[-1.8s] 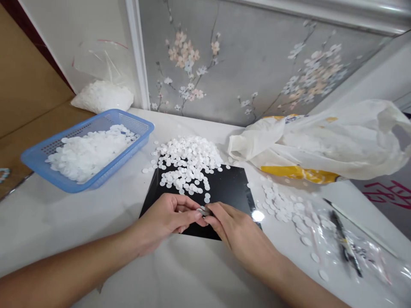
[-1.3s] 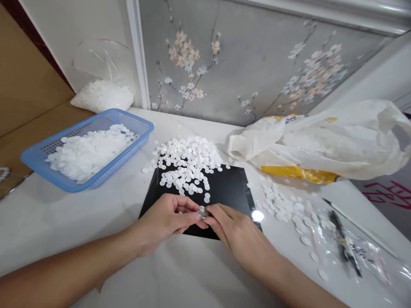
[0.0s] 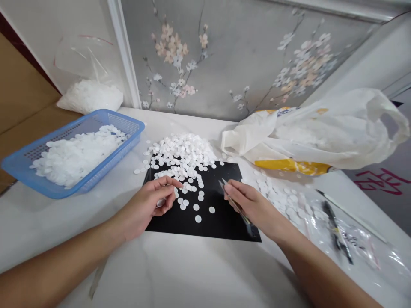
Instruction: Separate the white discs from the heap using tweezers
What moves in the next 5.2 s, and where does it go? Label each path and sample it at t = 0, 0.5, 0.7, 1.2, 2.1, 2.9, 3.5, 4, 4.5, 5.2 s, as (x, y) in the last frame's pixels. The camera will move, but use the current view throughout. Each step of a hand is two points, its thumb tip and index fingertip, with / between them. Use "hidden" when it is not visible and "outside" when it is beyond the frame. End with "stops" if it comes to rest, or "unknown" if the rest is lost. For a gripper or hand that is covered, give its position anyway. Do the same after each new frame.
small metal snips (tweezers): (232, 198) (230, 191) (222, 196) (218, 191) (208, 206) (216, 207) (220, 201) (246, 187) (207, 210) (199, 197)
white disc: hidden hidden hidden hidden (195, 209) (195, 212) (203, 209) hidden hidden hidden
left hand: (177, 187)/(180, 189) (185, 197)/(186, 199) (187, 204)/(186, 205) (171, 193)/(171, 191) (196, 201)/(187, 221) (193, 200)/(189, 212) (192, 200)/(185, 221) (176, 194)/(179, 200) (182, 208)/(185, 210) (175, 185)/(173, 200)
right hand: (224, 183)/(233, 201) (220, 187)/(225, 192) (211, 204)/(217, 204) (212, 193)/(210, 196) (192, 207)/(201, 211) (196, 214)/(206, 220) (209, 207)/(217, 214) (233, 189)/(235, 203) (201, 217)/(208, 220) (199, 201)/(203, 205)

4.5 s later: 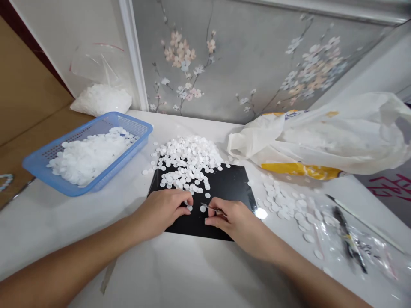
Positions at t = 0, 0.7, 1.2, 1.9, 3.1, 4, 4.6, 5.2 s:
small metal snips (tweezers): (215, 210) (206, 198) (213, 190) (210, 188) (211, 195) (211, 193) (204, 199) (200, 200)
left hand: (189, 208)/(192, 210) (183, 186)/(181, 199) (187, 199)/(183, 203) (188, 195)/(189, 197) (182, 193)/(185, 196) (187, 197)/(185, 199) (181, 190)/(180, 188) (190, 207)/(186, 211)
right hand: (208, 217)/(215, 221) (207, 201)/(210, 205) (208, 194)/(210, 195) (201, 191)/(202, 194) (201, 199)/(200, 201) (201, 194)/(205, 197) (200, 202)/(205, 207) (197, 200)/(194, 206)

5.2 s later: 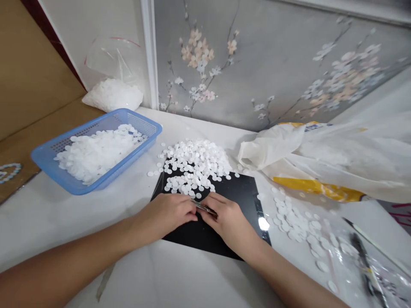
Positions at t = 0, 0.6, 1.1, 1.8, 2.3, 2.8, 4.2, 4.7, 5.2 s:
small metal snips (tweezers): (205, 209) (195, 209) (218, 192) (205, 192) (214, 183) (204, 190) (205, 186) (147, 132) (154, 130)
handful of white discs: (174, 195) (173, 200) (169, 195) (164, 188) hidden hidden (179, 188) hidden hidden
left hand: (195, 214)/(190, 218) (186, 181)/(186, 197) (188, 216)/(188, 215) (177, 177)/(170, 183) (185, 200)/(191, 202) (184, 197)/(184, 202) (189, 190)/(186, 191) (114, 130)/(119, 126) unknown
right hand: (203, 208)/(200, 215) (198, 208)/(197, 213) (205, 192)/(207, 196) (198, 194)/(199, 196) (206, 188)/(208, 192) (197, 189)/(197, 194) (189, 196)/(195, 202) (132, 129)/(131, 141) unknown

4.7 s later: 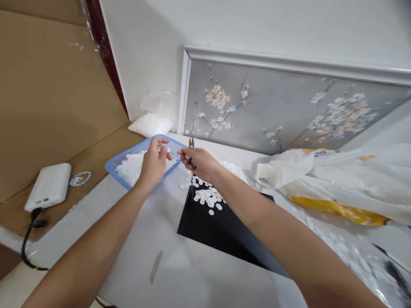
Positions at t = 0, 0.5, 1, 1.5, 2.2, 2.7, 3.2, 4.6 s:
small metal snips (tweezers): (191, 150) (195, 148) (198, 147) (173, 140) (228, 191) (271, 215) (320, 211) (252, 221)

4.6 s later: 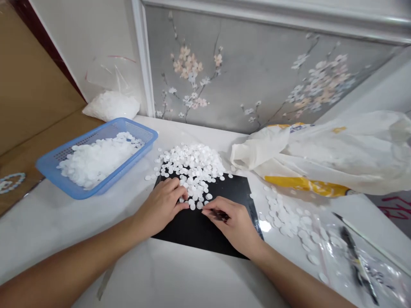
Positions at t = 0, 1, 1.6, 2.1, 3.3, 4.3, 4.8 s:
small metal snips (tweezers): (218, 215) (213, 201) (204, 206) (204, 208) (204, 206) (219, 211) (217, 210)
left hand: (189, 203)/(186, 204) (198, 201)/(199, 201) (199, 203)/(198, 205) (200, 205)/(197, 208) (202, 209)/(204, 211) (191, 207)/(195, 206) (191, 208)/(191, 211)
right hand: (208, 212)/(206, 216) (217, 208)/(209, 184) (211, 213)/(200, 197) (212, 214)/(200, 199) (215, 210)/(202, 198) (209, 215)/(211, 215) (209, 215)/(211, 214)

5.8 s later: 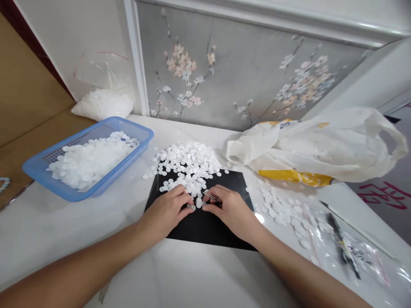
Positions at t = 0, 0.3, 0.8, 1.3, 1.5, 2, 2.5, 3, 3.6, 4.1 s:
small metal snips (tweezers): (213, 198) (220, 196) (224, 193) (224, 192) (223, 193) (223, 194) (250, 184) (212, 204) (220, 189) (211, 199)
white disc: (199, 204) (206, 204) (206, 206) (206, 205) (206, 205) (209, 202) hidden hidden hidden hidden
left hand: (192, 207)/(193, 208) (189, 202)/(190, 208) (190, 198)/(188, 203) (191, 207)/(201, 202) (190, 205)/(201, 202) (191, 201)/(198, 201) (188, 190)/(190, 191) (184, 182)/(187, 186) (180, 191)/(189, 191) (186, 205)/(187, 206)
right hand: (206, 203)/(206, 203) (208, 205)/(210, 204) (206, 206)/(209, 205) (207, 205)/(209, 204) (206, 205)/(210, 205) (215, 203)/(219, 206) (239, 185)/(246, 195) (202, 207)/(201, 210) (212, 197)/(215, 198) (202, 198)/(202, 204)

